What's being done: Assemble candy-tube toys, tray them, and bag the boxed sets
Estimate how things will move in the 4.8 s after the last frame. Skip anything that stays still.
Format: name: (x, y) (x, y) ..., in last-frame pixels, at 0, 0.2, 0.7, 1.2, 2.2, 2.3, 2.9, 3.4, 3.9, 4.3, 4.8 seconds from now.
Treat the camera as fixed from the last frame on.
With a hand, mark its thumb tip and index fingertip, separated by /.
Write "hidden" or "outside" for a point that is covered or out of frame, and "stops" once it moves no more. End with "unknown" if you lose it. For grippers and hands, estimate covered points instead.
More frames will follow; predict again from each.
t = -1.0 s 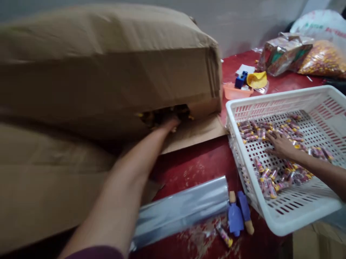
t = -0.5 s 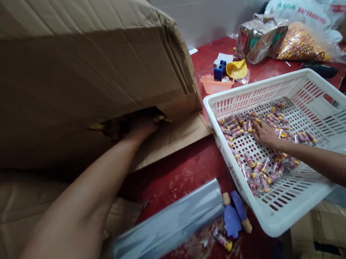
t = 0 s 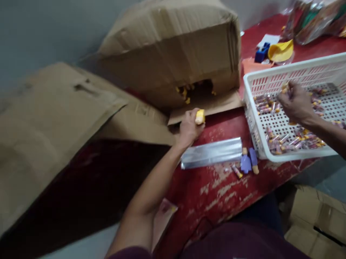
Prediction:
yellow toy with bear head: hidden hidden (199, 179) (192, 228) outside outside outside outside outside outside outside
yellow toy with bear head: (200, 117) (202, 151) (198, 168) (196, 171) stops
candy tube with yellow cap: hidden hidden hidden (218, 211) outside outside outside outside (240, 257) outside outside
left hand: (203, 124)/(199, 111) (208, 158)/(201, 144) (203, 185)/(192, 177) (192, 217)/(194, 210) outside/(233, 225) outside/(233, 225) outside/(231, 227) outside outside/(228, 252) outside outside
right hand: (276, 97)/(280, 87) (237, 142)/(240, 123) (218, 159)/(221, 147) (217, 225)/(216, 208) outside outside outside outside outside outside outside

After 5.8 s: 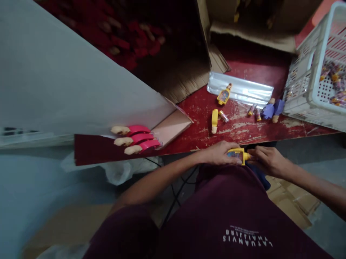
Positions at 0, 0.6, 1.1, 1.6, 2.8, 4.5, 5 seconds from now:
yellow toy with bear head: (236, 155) (243, 117) stops
yellow toy with bear head: (215, 119) (207, 117) (206, 128) (231, 144) (257, 157) (234, 126) (230, 126)
candy tube with yellow cap: (224, 116) (224, 116) (229, 118) (246, 144) (269, 161) (245, 129) (245, 128)
candy tube with yellow cap: (250, 157) (252, 124) (252, 125) stops
left hand: (242, 164)/(240, 155) (211, 119)/(208, 117) (214, 133)/(210, 124) (235, 150)/(235, 138) (259, 165)/(254, 158) (232, 129)/(233, 119) (232, 93)/(227, 88)
right hand: (250, 161)/(248, 155) (243, 123)/(248, 117) (228, 121)/(226, 117) (247, 149)/(247, 143) (269, 165)/(263, 157) (305, 93)/(306, 93) outside

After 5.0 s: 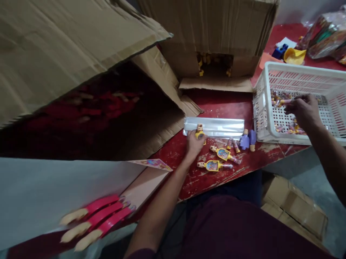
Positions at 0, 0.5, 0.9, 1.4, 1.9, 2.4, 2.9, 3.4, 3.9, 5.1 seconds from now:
yellow toy with bear head: (200, 134) (221, 181) (221, 194) (222, 188) (220, 187) (224, 190) (231, 173) (254, 174) (256, 177) (246, 189)
candy tube with yellow cap: (285, 103) (246, 187) (240, 200) (237, 195) (234, 193) (237, 195) (245, 179) (264, 184) (266, 189) (255, 201)
left hand: (207, 135)/(202, 131) (218, 161)/(215, 166) (216, 174)/(216, 177) (221, 171)/(220, 172) (217, 170)/(217, 174) (221, 173)/(221, 177) (231, 160)/(231, 162) (254, 159)/(252, 161) (259, 162)/(257, 164) (248, 171)/(246, 174)
right hand: (288, 103)/(291, 101) (243, 191)/(246, 184) (238, 201)/(240, 204) (237, 196)/(237, 197) (229, 199)/(232, 189) (233, 199)/(235, 190) (241, 185)/(243, 177) (261, 187)/(262, 180) (272, 190)/(261, 194) (255, 199)/(249, 201)

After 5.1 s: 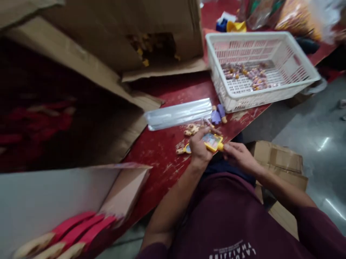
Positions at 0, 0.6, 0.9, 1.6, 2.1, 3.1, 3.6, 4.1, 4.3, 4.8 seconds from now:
yellow toy with bear head: (187, 149) (187, 149) (187, 149) (187, 149) (187, 149) (187, 149) (187, 149) (179, 148) (179, 148) (102, 191)
yellow toy with bear head: (212, 141) (204, 129) (202, 133) (178, 143) (107, 199) outside outside (10, 241) stops
candy tube with yellow cap: (224, 148) (222, 143) (222, 145) (210, 148) (197, 160) hidden hidden hidden hidden hidden
left hand: (208, 126)/(208, 130) (208, 124)/(205, 126) (207, 126)/(205, 127) (195, 131)/(193, 131) (178, 161)/(175, 156) outside/(3, 248) outside (18, 238)/(24, 231) (36, 221)/(39, 219) (52, 221)/(44, 208)
right hand: (221, 145)/(221, 153) (220, 142)/(218, 146) (217, 149)/(219, 145) (207, 149)/(210, 152) (193, 166)/(191, 157) (68, 221)/(55, 219) (69, 214)/(64, 209) (177, 153)/(172, 146) (182, 152)/(172, 142) (105, 198)/(121, 176)

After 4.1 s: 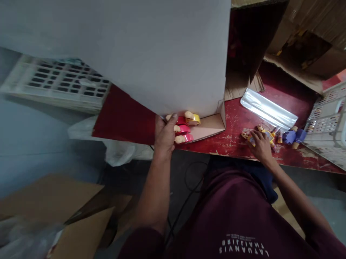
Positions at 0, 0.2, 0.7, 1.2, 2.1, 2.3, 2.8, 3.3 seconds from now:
yellow toy with bear head: (266, 134) (266, 134) (266, 134) (266, 134) (227, 136) (219, 135) (218, 134) (204, 136)
yellow toy with bear head: (251, 138) (252, 139) (215, 126) (204, 125) stops
candy tube with yellow cap: (275, 148) (275, 148) (275, 148) (275, 148) (211, 140) (205, 136) (206, 136) hidden
left hand: (178, 113)/(175, 109) (189, 112)/(183, 110) (199, 121)/(199, 110) (201, 116)/(201, 116) (200, 127)/(204, 122) stops
right hand: (247, 140)/(247, 132) (250, 142)/(251, 130) (208, 129)/(218, 124) (198, 131)/(200, 123) (221, 141)/(229, 130) (212, 139)/(220, 128) (208, 140)/(217, 128) (202, 141)/(205, 129)

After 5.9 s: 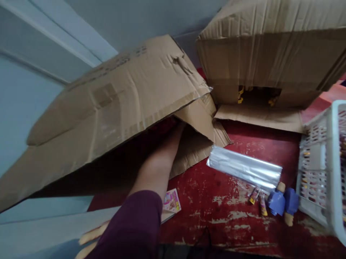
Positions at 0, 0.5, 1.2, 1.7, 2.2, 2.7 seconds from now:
red toy with bear head: hidden (185, 163) outside outside outside outside

